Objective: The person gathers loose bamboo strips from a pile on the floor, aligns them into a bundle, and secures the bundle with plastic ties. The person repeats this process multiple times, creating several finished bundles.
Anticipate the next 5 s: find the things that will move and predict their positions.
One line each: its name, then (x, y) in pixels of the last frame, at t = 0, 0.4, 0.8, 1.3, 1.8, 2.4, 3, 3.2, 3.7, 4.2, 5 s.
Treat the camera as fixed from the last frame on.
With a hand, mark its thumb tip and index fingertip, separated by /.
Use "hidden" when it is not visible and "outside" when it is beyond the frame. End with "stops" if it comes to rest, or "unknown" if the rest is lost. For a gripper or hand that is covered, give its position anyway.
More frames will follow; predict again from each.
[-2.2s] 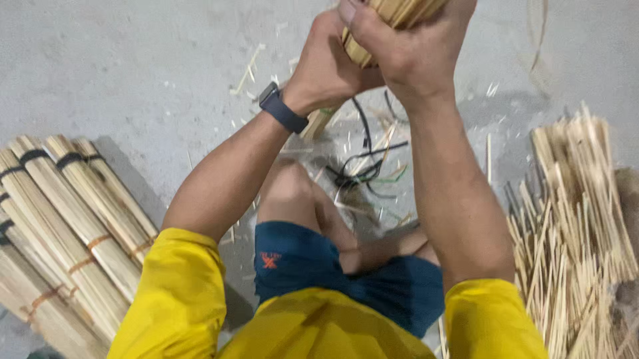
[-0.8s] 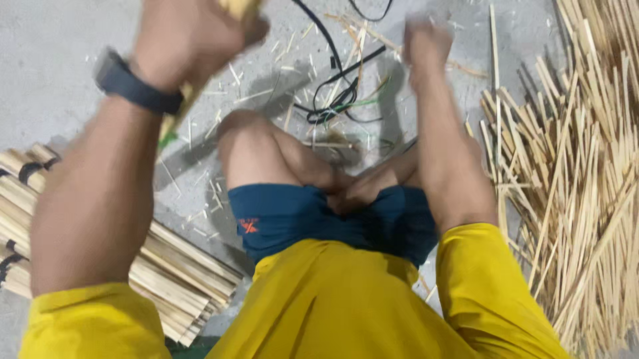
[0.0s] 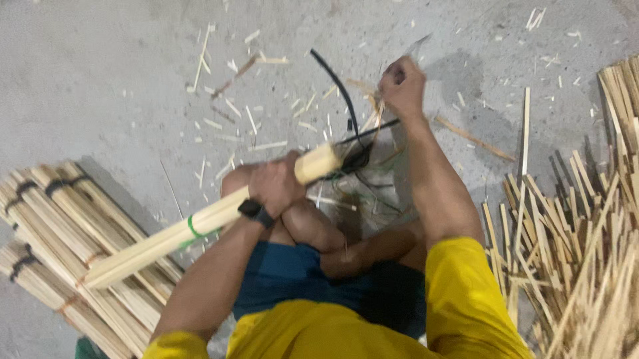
bamboo bundle with green tie: (215, 216) (220, 220) (213, 227) (224, 231) (235, 233) (243, 236) (240, 253) (242, 246) (245, 249) (250, 250) (258, 249)
black plastic tie: (401, 68) (307, 159) (316, 180) (339, 200) (346, 200) (357, 211) (365, 239) (368, 235) (365, 232) (362, 234) (353, 217)
left hand: (305, 174)/(299, 158) (299, 175)/(291, 153) (306, 186)/(304, 157) (319, 217)/(322, 196) (339, 203)/(332, 186) (356, 211)/(344, 200) (366, 259)/(364, 225) (376, 251)/(369, 215) (372, 248)/(371, 207) (367, 234)/(358, 200) (358, 232)/(358, 202)
right hand: (386, 70)/(388, 68) (321, 177)/(320, 176) (323, 191)/(321, 193) (348, 212)/(348, 211) (367, 290)/(373, 294) (373, 284)/(380, 288) (372, 229)/(386, 231) (378, 263)/(383, 267) (381, 266)/(380, 264) (394, 303)/(392, 312) (407, 323)/(410, 337)

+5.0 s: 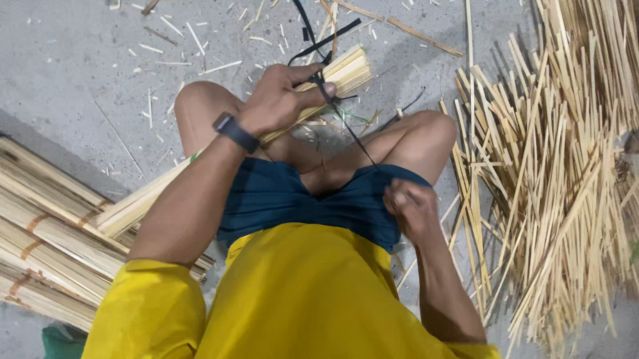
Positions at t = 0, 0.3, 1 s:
bamboo bundle with green tie: (235, 140) (238, 175) (238, 156)
black plastic tie: (327, 95) (355, 156) (341, 118)
left hand: (337, 94)/(331, 77) (352, 171)/(344, 146) (347, 132)/(344, 103)
right hand: (394, 195)/(398, 211) (366, 113)/(376, 119) (348, 141)/(353, 143)

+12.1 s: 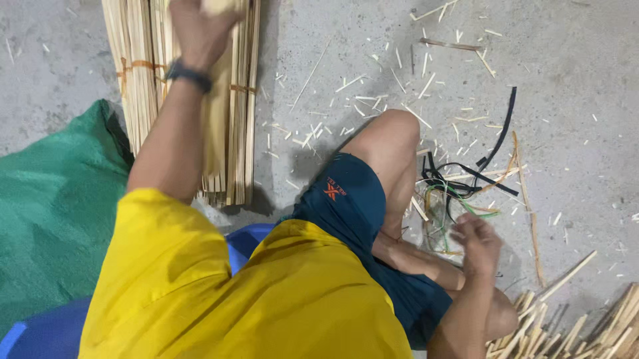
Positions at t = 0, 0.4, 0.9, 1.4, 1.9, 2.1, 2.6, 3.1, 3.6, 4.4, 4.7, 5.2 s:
bamboo bundle with green tie: (218, 70) (197, 50) hidden hidden hidden hidden hidden hidden hidden hidden hidden hidden
bunch of loose bamboo strips: hidden hidden hidden outside outside outside outside (448, 342) outside (471, 356) (472, 352) outside
left hand: (225, 28)/(202, 3) (223, 88)/(172, 68) unknown
right hand: (465, 218)/(466, 214) (453, 230)/(452, 226) outside outside outside outside outside (396, 348)/(421, 356) outside outside outside outside

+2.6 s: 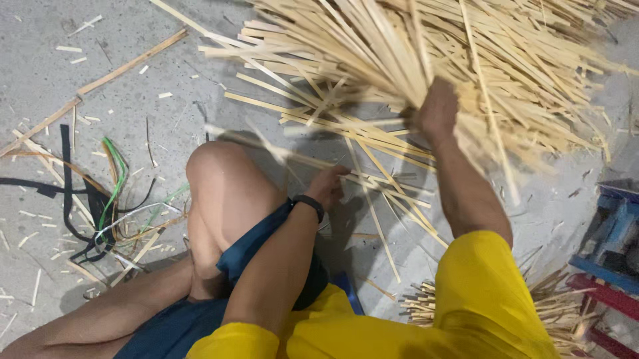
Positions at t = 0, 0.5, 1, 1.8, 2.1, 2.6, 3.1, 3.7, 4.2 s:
bunch of loose bamboo strips: (414, 85) (318, 148) (313, 146) (309, 150) (303, 151) (304, 156) (314, 153) (301, 152) (260, 161)
left hand: (352, 164)/(338, 173) (344, 144)/(346, 146) (331, 138)/(333, 133) (327, 145)/(314, 136) (323, 141)/(305, 133) (312, 132)/(305, 123) (326, 141)/(328, 129) (319, 148)/(318, 137) (296, 171)/(301, 152)
right hand: (406, 111)/(429, 92) (349, 189)/(353, 156) (390, 105)/(410, 87) (380, 118)/(394, 82) (385, 109)/(390, 99) (474, 166)/(471, 151) (339, 133)/(340, 127) (324, 74)/(330, 6) outside

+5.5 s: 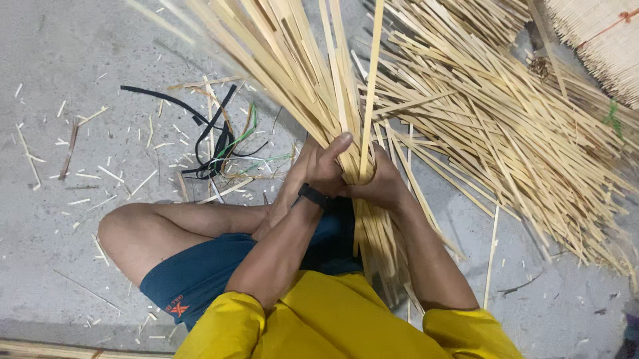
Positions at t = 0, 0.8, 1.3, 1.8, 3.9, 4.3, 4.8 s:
bunch of loose bamboo strips: (347, 150) (352, 149) (353, 150) (335, 145) outside outside outside
left hand: (354, 139)/(361, 130) (370, 160)/(366, 136) (377, 171)/(375, 149) (362, 161)/(359, 140) unknown
right hand: (341, 193)/(353, 150) (363, 42)/(380, 35) unknown

